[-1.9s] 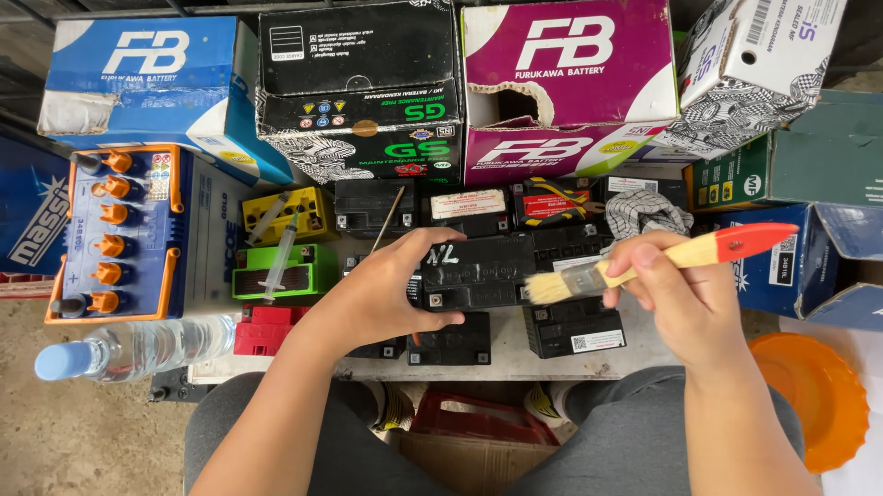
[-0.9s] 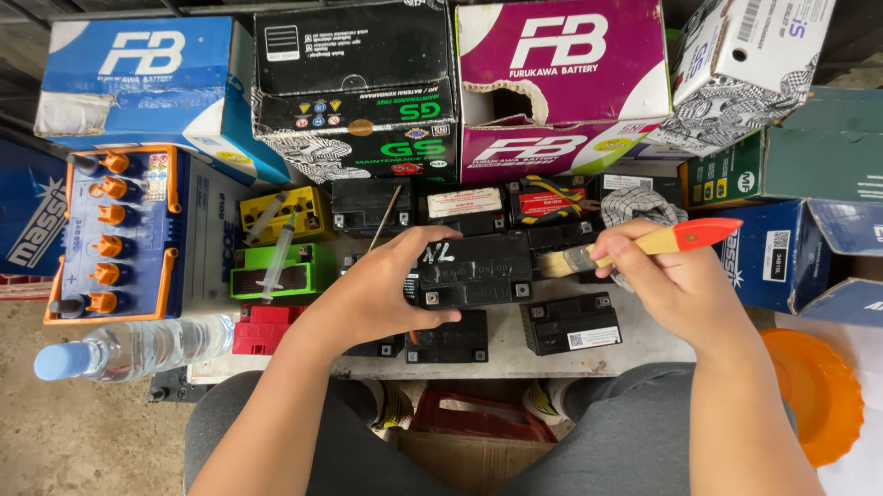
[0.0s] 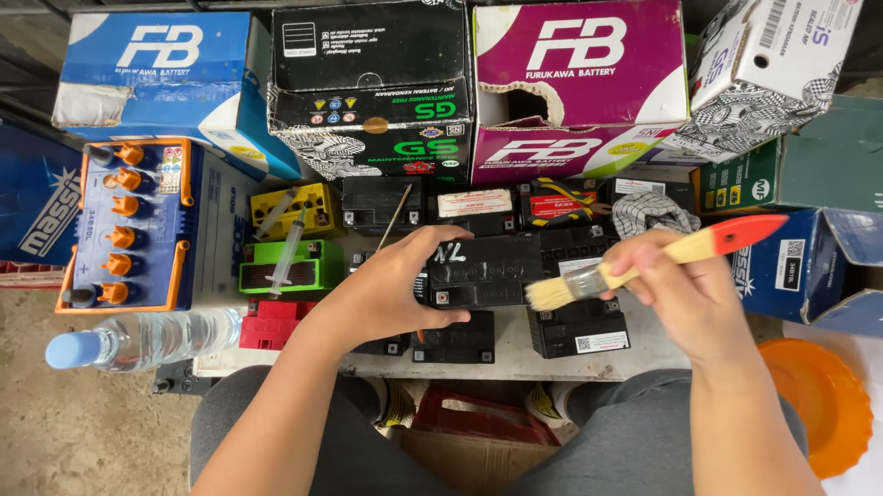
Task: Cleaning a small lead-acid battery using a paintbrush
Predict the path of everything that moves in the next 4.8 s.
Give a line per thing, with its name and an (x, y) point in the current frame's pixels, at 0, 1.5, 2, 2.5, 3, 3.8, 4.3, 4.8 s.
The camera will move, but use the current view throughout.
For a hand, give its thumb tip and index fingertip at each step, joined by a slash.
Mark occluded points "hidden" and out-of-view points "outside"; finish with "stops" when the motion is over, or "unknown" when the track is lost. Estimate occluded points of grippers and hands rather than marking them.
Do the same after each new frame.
wooden paintbrush with red tip: (655, 259) (659, 269) (678, 289) (510, 386) (504, 401) (502, 384) (497, 402) (484, 418)
left hand: (462, 320)/(468, 240) (462, 319)/(467, 240) (461, 321)/(468, 239) (448, 323)/(466, 220) (444, 325)/(467, 224) stops
right hand: (639, 256)/(606, 266) (637, 259)/(618, 284) (647, 270)/(617, 289) (478, 389)/(481, 365) (471, 401)/(476, 388) (474, 382)/(471, 368) (464, 402)/(467, 389) (450, 417)/(464, 403)

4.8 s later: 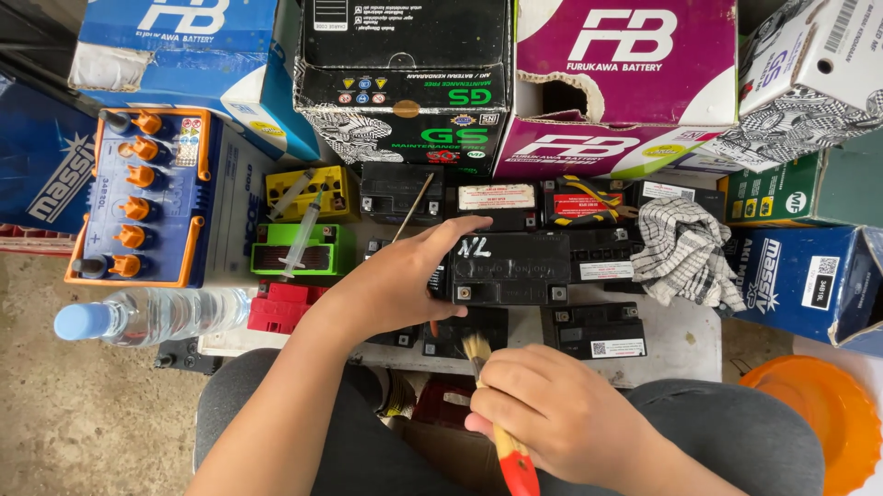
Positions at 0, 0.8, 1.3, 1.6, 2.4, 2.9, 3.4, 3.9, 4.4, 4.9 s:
wooden paintbrush with red tip: (502, 422) (541, 347) (483, 297) (427, 250) (392, 233) (397, 239) (488, 345) (592, 380) (555, 366) (521, 380)
left hand: (455, 318)/(490, 223) (481, 321)/(499, 218) (477, 303)/(474, 280) (409, 231)/(403, 215) (373, 217)/(369, 202) (373, 221)/(365, 203) (483, 355)/(487, 324) (414, 237)/(440, 210) (411, 281)/(465, 222) (447, 322)/(472, 224)
right hand: (467, 418)/(482, 404) (506, 345)/(510, 335) (488, 345)/(511, 285) (504, 336)/(532, 235) (517, 312)/(539, 227) (515, 311)/(539, 226) (485, 405)/(503, 309) (549, 370)/(573, 357) (522, 355)/(540, 348) (498, 370)/(506, 362)

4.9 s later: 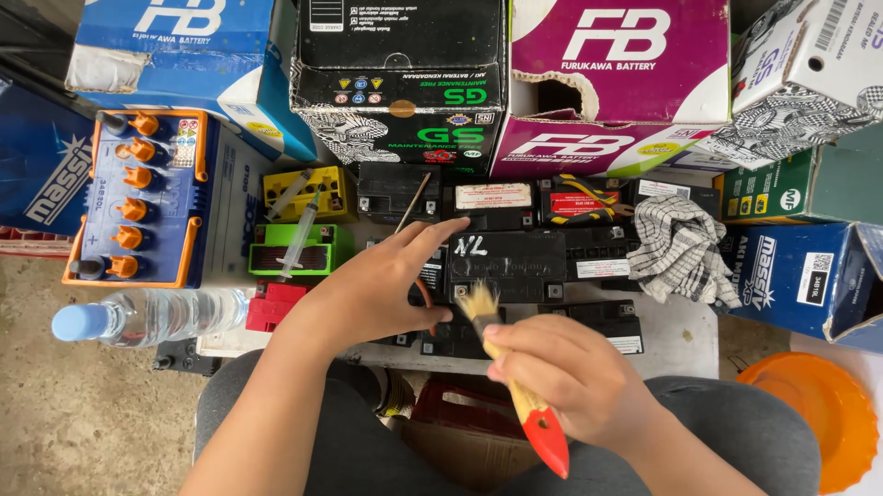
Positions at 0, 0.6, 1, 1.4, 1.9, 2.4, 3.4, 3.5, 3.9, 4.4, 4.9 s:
wooden paintbrush with red tip: (517, 378) (533, 384) (509, 387) (504, 378) (630, 278) (614, 240) (585, 240) (583, 237) (578, 239) (582, 242) (575, 248)
left hand: (444, 321)/(468, 223) (448, 317)/(470, 223) (446, 316)/(470, 221) (447, 316)/(473, 225) (483, 329)/(490, 224) (486, 329)/(492, 231) (502, 312)/(501, 214) (503, 295)/(499, 203) (505, 272)/(503, 212) (488, 318)/(515, 221) (490, 323)/(504, 219)
right hand: (495, 368)/(502, 359) (505, 367)/(519, 361) (483, 380)/(495, 366) (482, 383)/(488, 368) (598, 278)/(593, 268) (609, 240)/(599, 234) (571, 253)/(543, 229) (571, 254)/(545, 224) (544, 276)/(548, 243) (541, 274)/(548, 245) (539, 258)/(564, 283)

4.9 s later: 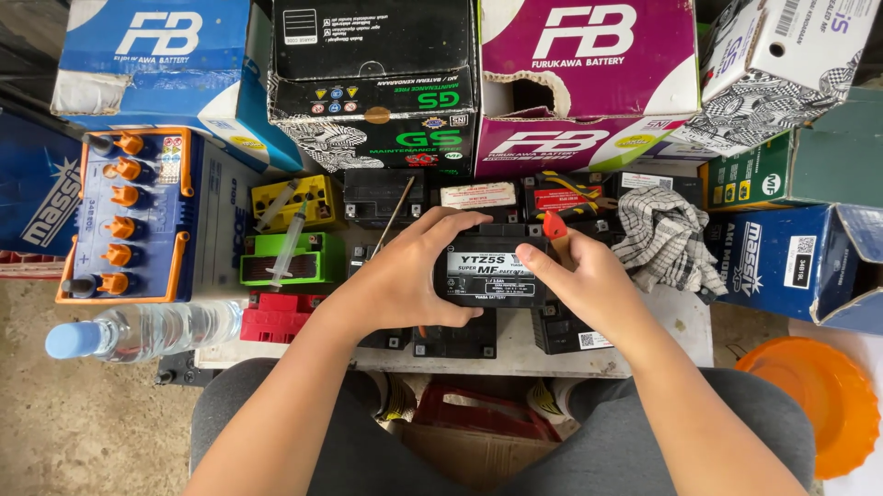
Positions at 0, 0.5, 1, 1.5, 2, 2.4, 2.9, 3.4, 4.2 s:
wooden paintbrush with red tip: (559, 241) (679, 230) (614, 272) (593, 268) (623, 241) (622, 233) (586, 251) (555, 264) (579, 250)
left hand: (476, 319)/(486, 216) (477, 310)/(485, 215) (471, 313)/(486, 212) (472, 311)/(488, 213) (471, 312)/(486, 212) (471, 314)/(484, 197) (469, 320)/(460, 184) (456, 319)/(453, 209) (452, 315)/(451, 215)
right hand: (523, 253)/(551, 276) (682, 217)/(661, 176) (607, 261)/(584, 273) (581, 258)/(569, 266) (621, 228)/(602, 239) (624, 219)/(603, 228) (578, 249)/(563, 240) (539, 268)/(533, 256) (572, 254)/(560, 249)

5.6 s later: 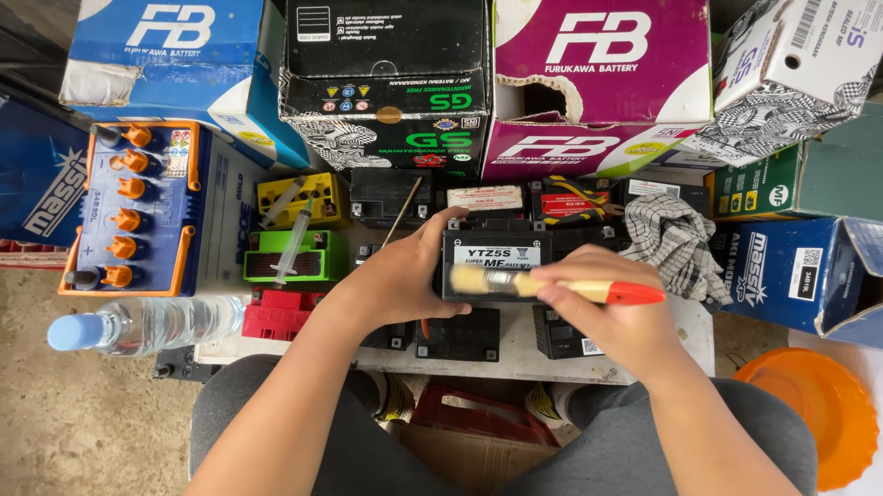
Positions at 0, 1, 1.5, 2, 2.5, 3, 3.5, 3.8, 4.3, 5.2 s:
wooden paintbrush with red tip: (556, 287) (559, 280) (545, 293) (592, 272) (634, 260) (525, 276) (592, 267) (559, 275) (539, 279) (627, 258)
right hand: (546, 287)/(534, 277) (538, 284)/(537, 265) (524, 303)/(523, 281) (570, 290)/(574, 265) (619, 263)/(610, 253) (512, 283)/(504, 266) (572, 282)/(570, 259) (545, 297)/(536, 267) (524, 294)/(515, 270) (617, 280)/(601, 249)

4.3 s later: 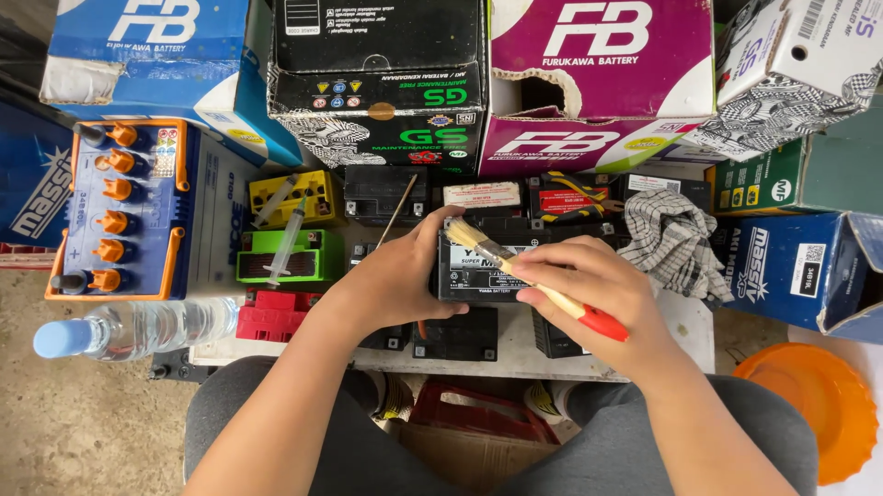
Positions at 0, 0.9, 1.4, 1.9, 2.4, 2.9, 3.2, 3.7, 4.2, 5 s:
wooden paintbrush with red tip: (537, 280) (626, 258) (604, 275) (665, 246) (644, 248) (679, 254) (568, 300) (651, 286) (557, 307) (569, 291)
right hand: (522, 295)/(512, 271) (617, 281)/(600, 249) (601, 269)/(581, 263) (664, 230)/(651, 232) (641, 233)/(627, 234) (667, 234)/(655, 246) (560, 298)/(549, 293) (635, 268)/(634, 281) (542, 301)/(541, 304) (564, 280)/(560, 282)

